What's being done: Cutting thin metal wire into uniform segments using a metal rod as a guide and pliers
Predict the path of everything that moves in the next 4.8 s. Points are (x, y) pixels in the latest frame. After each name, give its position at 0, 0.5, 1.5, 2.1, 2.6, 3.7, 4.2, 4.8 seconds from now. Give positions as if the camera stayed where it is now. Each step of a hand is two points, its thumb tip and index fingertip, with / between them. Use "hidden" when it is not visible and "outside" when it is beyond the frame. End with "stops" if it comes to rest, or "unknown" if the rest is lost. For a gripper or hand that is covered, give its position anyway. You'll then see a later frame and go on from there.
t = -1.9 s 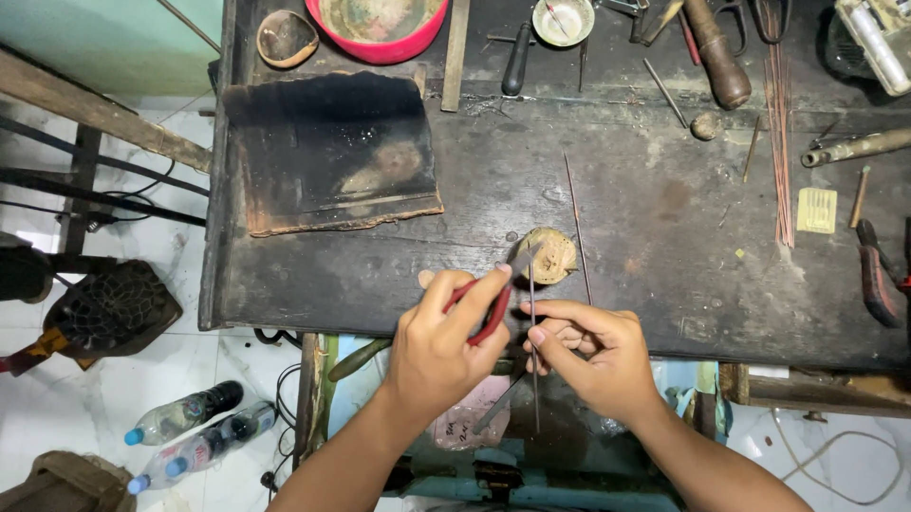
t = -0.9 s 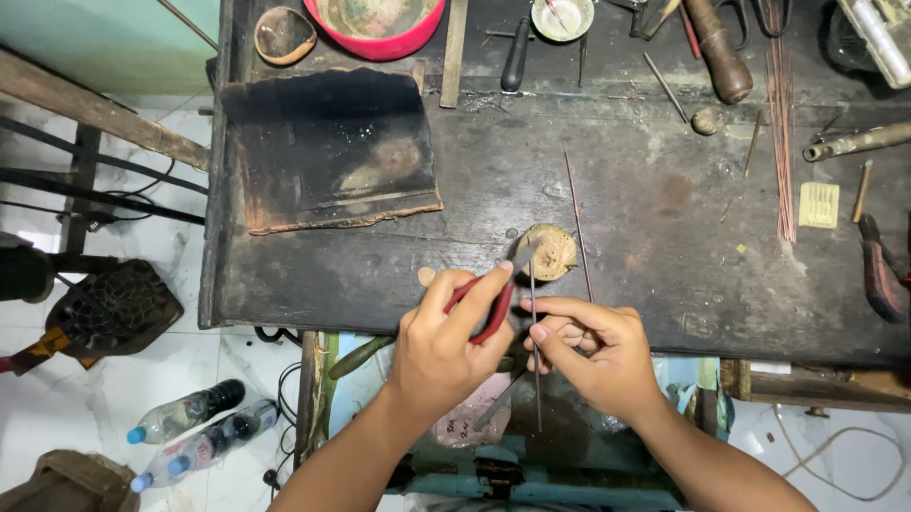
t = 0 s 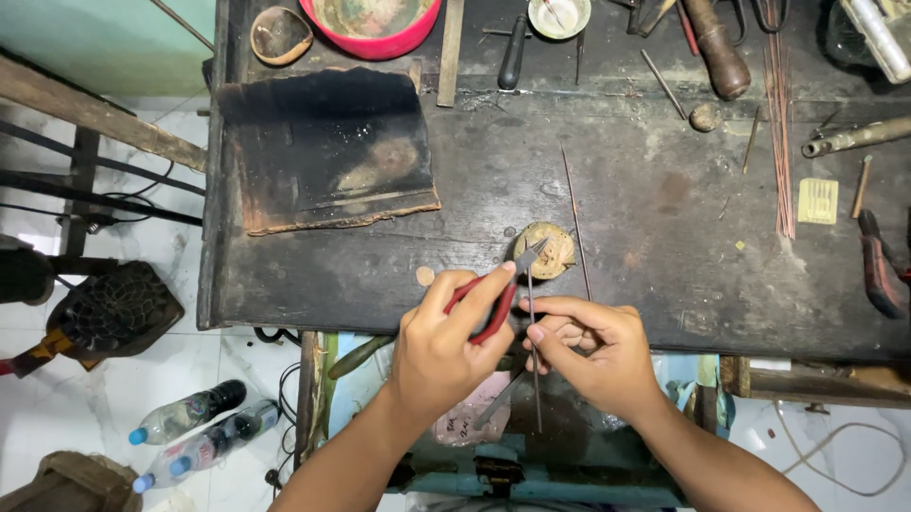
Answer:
red-handled pliers: (498, 287) (484, 282) (479, 280) (487, 281) (499, 293) (503, 288) (492, 285) (488, 287)
thin straight metal wire: (534, 336) (534, 336) (536, 328) (535, 321) (536, 320) (534, 313) stops
left hand: (493, 302)/(511, 273) (479, 299)/(496, 269) (478, 297)/(488, 265) (484, 301)/(501, 271) (490, 309)/(511, 280) (494, 309)/(517, 280) (486, 304)/(504, 273) (483, 303)/(500, 274)
right hand: (532, 330)/(528, 306) (532, 332)/(529, 308) (535, 324)/(528, 303) (538, 313)/(531, 291) stops

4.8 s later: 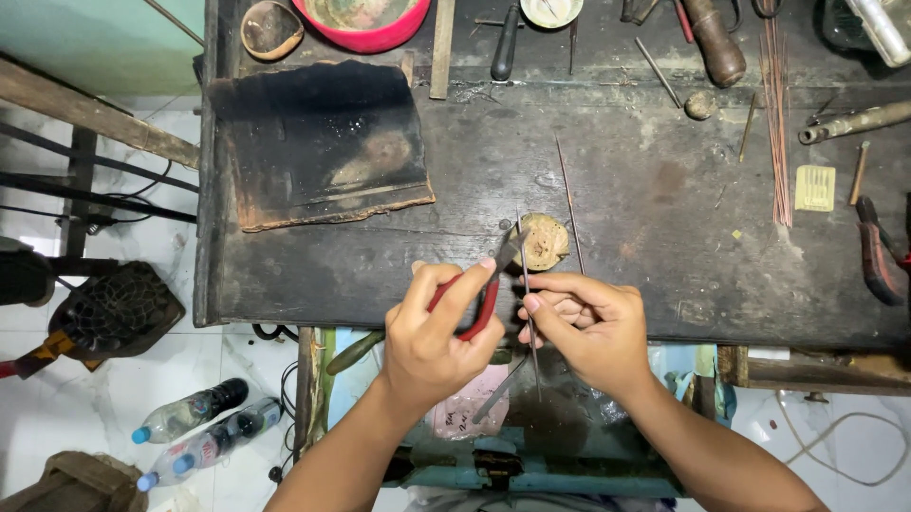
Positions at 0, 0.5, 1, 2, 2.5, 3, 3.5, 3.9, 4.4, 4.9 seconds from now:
red-handled pliers: (480, 280) (481, 275) (486, 284) (492, 282) (486, 285) (492, 284) (482, 284) (484, 286) (493, 284) (503, 295)
left hand: (475, 297)/(491, 267) (478, 296)/(494, 262) (480, 304)/(493, 268) (487, 304)/(497, 264) (481, 301)/(493, 269) (485, 312)/(499, 269) (476, 306)/(488, 267) (477, 305)/(490, 271) (484, 308)/(499, 267) (500, 308)/(506, 280)
right hand: (530, 299)/(526, 282) (526, 336)/(522, 310) (526, 337)/(524, 317) (525, 340)/(526, 320) (526, 340)/(527, 320) (531, 342)/(529, 321) (531, 341)/(532, 323) (530, 330)/(529, 312) (529, 323)/(528, 305) (525, 321)/(528, 300)

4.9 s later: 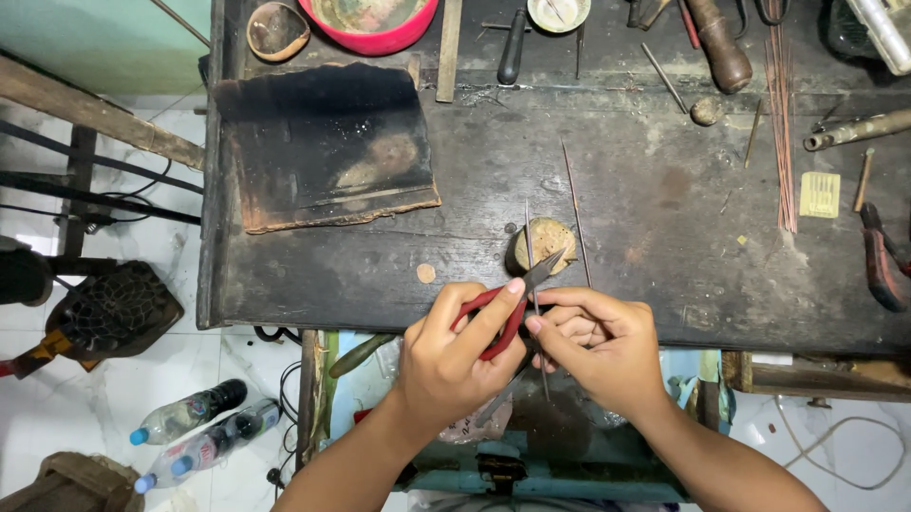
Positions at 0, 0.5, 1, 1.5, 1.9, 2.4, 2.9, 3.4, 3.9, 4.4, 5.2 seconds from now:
red-handled pliers: (511, 300) (496, 286) (492, 289) (500, 286) (500, 285) (482, 280) (497, 287) stops
thin straight metal wire: (537, 300) (536, 297) (536, 292) (530, 298) (524, 292) (529, 288) (530, 283) (530, 276) (530, 271) stops
left hand: (508, 313)/(516, 285) (489, 305)/(506, 274) (487, 306)/(504, 274) (492, 311)/(508, 268) (500, 309)/(507, 267) (485, 297)/(487, 262) (494, 304)/(504, 269) (491, 304)/(498, 268) (491, 308)/(513, 274) stops
right hand: (532, 326)/(535, 305) (536, 316)/(535, 294) (538, 313)/(532, 289) (538, 357)/(528, 325) (517, 354)/(517, 329) (521, 349)/(519, 323) (528, 343)/(525, 316) (530, 337)/(523, 313) (532, 333)/(528, 305) stops

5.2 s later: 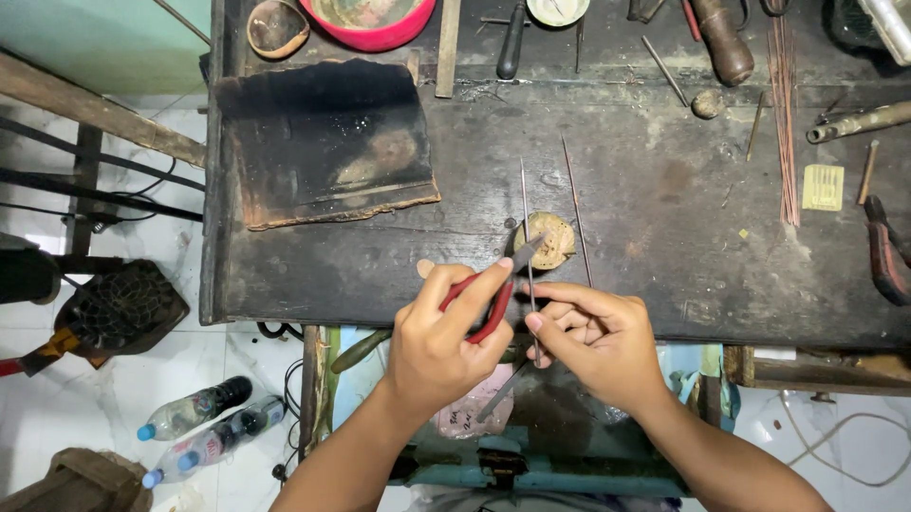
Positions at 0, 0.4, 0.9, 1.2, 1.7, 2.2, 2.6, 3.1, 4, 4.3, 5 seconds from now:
right hand: (531, 322)/(528, 294) (533, 328)/(527, 300) (533, 335)/(526, 311) (530, 337)/(528, 313) (532, 329)/(530, 305) (536, 309)/(530, 283) (533, 308)/(531, 282) (531, 309)/(530, 281) (537, 311)/(531, 285) (536, 314)/(532, 286) (532, 350)/(528, 335)

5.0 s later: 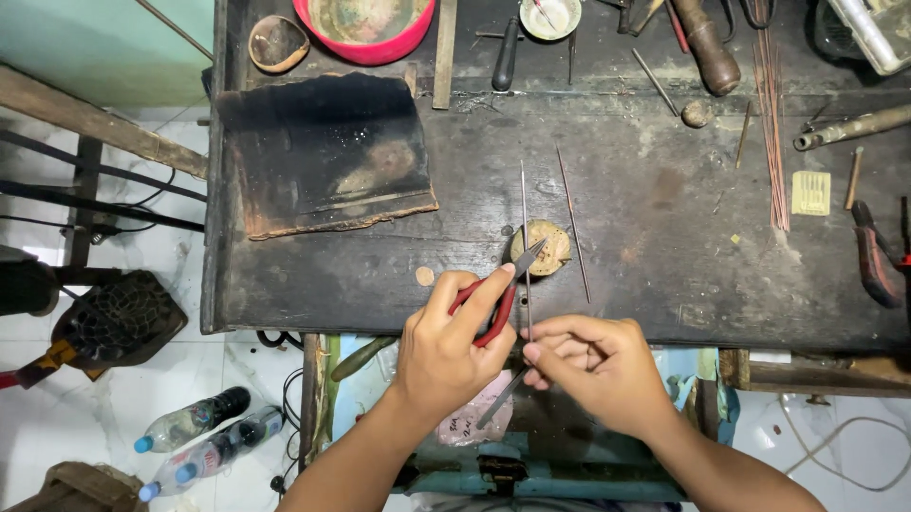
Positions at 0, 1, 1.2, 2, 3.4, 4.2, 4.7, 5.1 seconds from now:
red-handled pliers: (498, 287) (493, 286) (486, 287) (493, 290) (499, 291) (490, 291) (480, 284) (484, 283)
thin straight metal wire: (525, 260) (526, 246) (526, 249) (525, 232) (524, 221) stops
left hand: (491, 315)/(505, 272) (488, 312)/(499, 272) (483, 310)/(492, 268) (487, 311)/(503, 277) (494, 310)/(513, 278) (481, 310)/(500, 277) (477, 303)/(489, 271) (487, 303)/(495, 268)
right hand: (530, 355)/(526, 340) (532, 347)/(531, 335) (532, 346)/(529, 336) (534, 325)/(530, 313) (532, 313)/(530, 301) stops

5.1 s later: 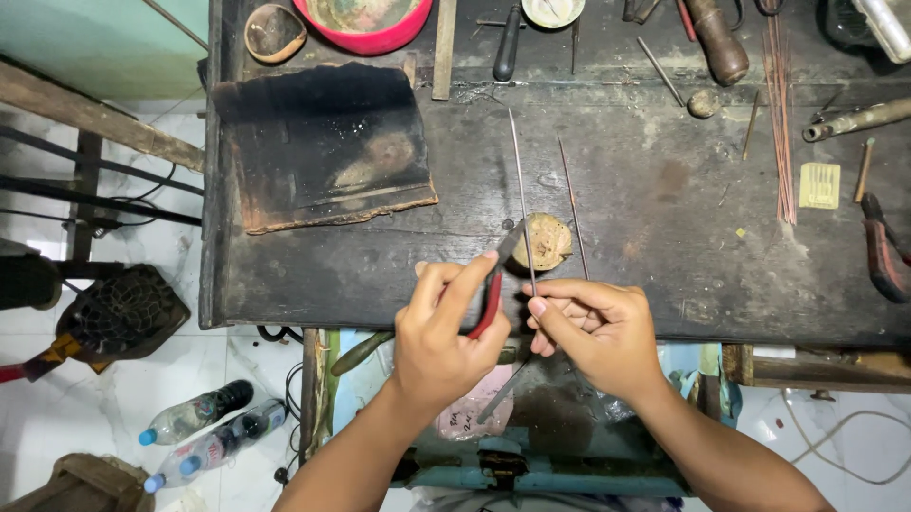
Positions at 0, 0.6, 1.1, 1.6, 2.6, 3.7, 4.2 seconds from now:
red-handled pliers: (484, 277) (490, 285) (499, 289) (498, 286) (489, 287) (499, 290) (486, 283)
left hand: (486, 297)/(494, 262) (490, 298)/(500, 269) (494, 307)/(513, 275) (490, 311)/(504, 270) (481, 304)/(500, 271) (487, 309)/(503, 275) (480, 300)/(496, 266)

